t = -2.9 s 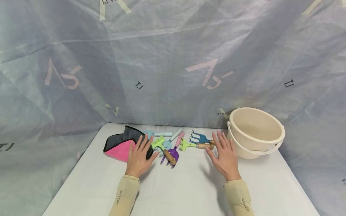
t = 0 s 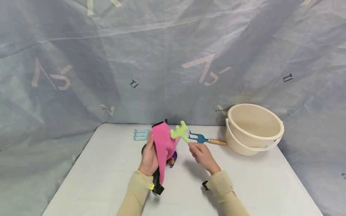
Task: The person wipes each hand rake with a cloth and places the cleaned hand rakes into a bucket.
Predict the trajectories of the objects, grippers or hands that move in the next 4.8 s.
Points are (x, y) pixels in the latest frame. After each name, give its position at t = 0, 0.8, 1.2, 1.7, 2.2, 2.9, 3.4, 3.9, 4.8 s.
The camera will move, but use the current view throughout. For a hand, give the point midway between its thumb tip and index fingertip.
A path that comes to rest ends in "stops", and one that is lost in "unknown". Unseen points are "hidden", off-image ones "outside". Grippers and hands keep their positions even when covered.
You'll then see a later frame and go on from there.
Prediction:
pink and dark gray cloth: (163, 147) (166, 157) (167, 156) (161, 153) (170, 157) (166, 159) (154, 155) (156, 157) (163, 161)
lime green hand rake with wooden handle: (187, 140) (178, 150) (179, 150) (182, 145) (181, 148) (177, 153) (179, 152) (179, 155) (176, 160)
left hand: (155, 134) (163, 137) (159, 139) (152, 133) (169, 138) (163, 137) (147, 135) unknown
right hand: (192, 150) (184, 158) (186, 158) (188, 155) (187, 157) (183, 161) (187, 160) (187, 161) (184, 166)

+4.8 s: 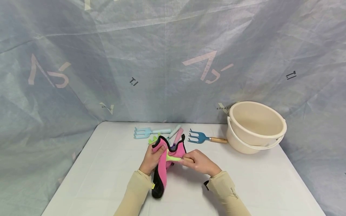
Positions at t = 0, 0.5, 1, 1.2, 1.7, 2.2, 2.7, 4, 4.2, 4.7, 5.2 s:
pink and dark gray cloth: (163, 160) (165, 161) (161, 160) (161, 159) (159, 154) (178, 158) (171, 161) (181, 166) stops
lime green hand rake with wooden handle: (177, 159) (178, 157) (175, 158) (175, 158) (185, 142) (177, 143) (170, 140) (188, 148) stops
left hand: (167, 148) (161, 137) (148, 137) (144, 136) (147, 137) (171, 137) (167, 139) (187, 153) (188, 154) (187, 157) (185, 150)
right hand: (185, 165) (187, 163) (183, 164) (183, 164) (190, 152) (178, 152) (175, 157) (190, 146) stops

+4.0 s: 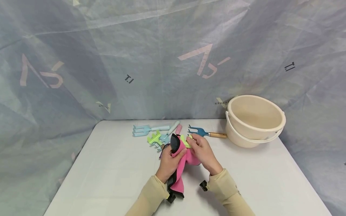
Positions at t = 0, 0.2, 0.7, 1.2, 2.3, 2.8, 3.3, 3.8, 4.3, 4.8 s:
lime green hand rake with wooden handle: (186, 145) (186, 144) (184, 143) (184, 144) (185, 144) (185, 143) (187, 142) (186, 141) (187, 141) (193, 140)
right hand: (188, 142) (188, 142) (189, 141) (191, 141) (188, 142) (192, 139) (194, 138) (193, 139) (197, 137) (204, 133)

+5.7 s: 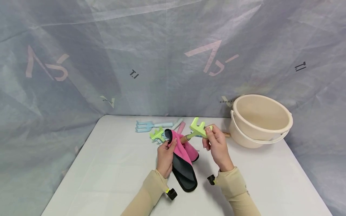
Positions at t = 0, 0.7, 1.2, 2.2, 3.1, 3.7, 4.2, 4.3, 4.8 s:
pink and dark gray cloth: (183, 158) (173, 150) (188, 171) (186, 163) (179, 149) (180, 149) (180, 152) (180, 152) (176, 146)
lime green hand rake with wooden handle: (191, 136) (201, 136) (200, 147) (201, 135) (186, 142) (186, 143) (183, 145) stops
left hand: (178, 139) (169, 134) (191, 150) (182, 138) (178, 137) (177, 138) (176, 140) (174, 142) (173, 137)
right hand: (206, 132) (222, 127) (216, 131) (201, 131) (186, 148) (187, 150) (184, 151) stops

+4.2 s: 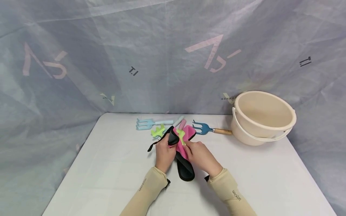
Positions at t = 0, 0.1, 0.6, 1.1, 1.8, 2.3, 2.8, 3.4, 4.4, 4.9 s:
pink and dark gray cloth: (181, 150) (181, 150) (176, 144) (178, 150) (175, 148) (172, 145) (173, 148) (179, 153) (192, 159) (191, 159)
lime green hand rake with wooden handle: (183, 143) (184, 143) (183, 144) (181, 148) (176, 147) (183, 136) (178, 142) (184, 160) (190, 149) (197, 141)
left hand: (176, 138) (175, 140) (173, 135) (175, 136) (168, 135) (160, 130) (170, 135) (183, 140) (192, 154) (196, 152)
right hand: (185, 149) (185, 150) (184, 148) (181, 152) (178, 151) (181, 141) (178, 139) (190, 142) (199, 135) (211, 127)

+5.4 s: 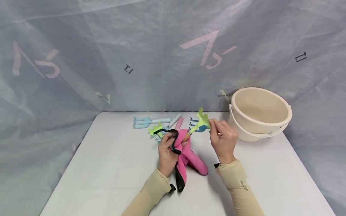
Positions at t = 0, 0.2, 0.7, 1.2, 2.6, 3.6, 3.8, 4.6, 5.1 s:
pink and dark gray cloth: (183, 155) (185, 153) (184, 154) (180, 143) (189, 156) (189, 158) (189, 157) (184, 150) (183, 149)
lime green hand rake with wooden handle: (192, 130) (195, 131) (194, 131) (198, 127) (263, 108) (252, 113) stops
dark blue hand rake with wooden handle: (202, 128) (202, 128) (202, 128) (202, 128) (202, 128) (202, 128) (202, 128) (210, 130) (212, 129)
left hand: (185, 141) (187, 144) (185, 143) (188, 142) (186, 148) (182, 145) (180, 142) (171, 134) (168, 133)
right hand: (211, 121) (213, 120) (212, 121) (218, 120) (283, 120) (269, 110) (242, 112) (215, 135) (215, 133)

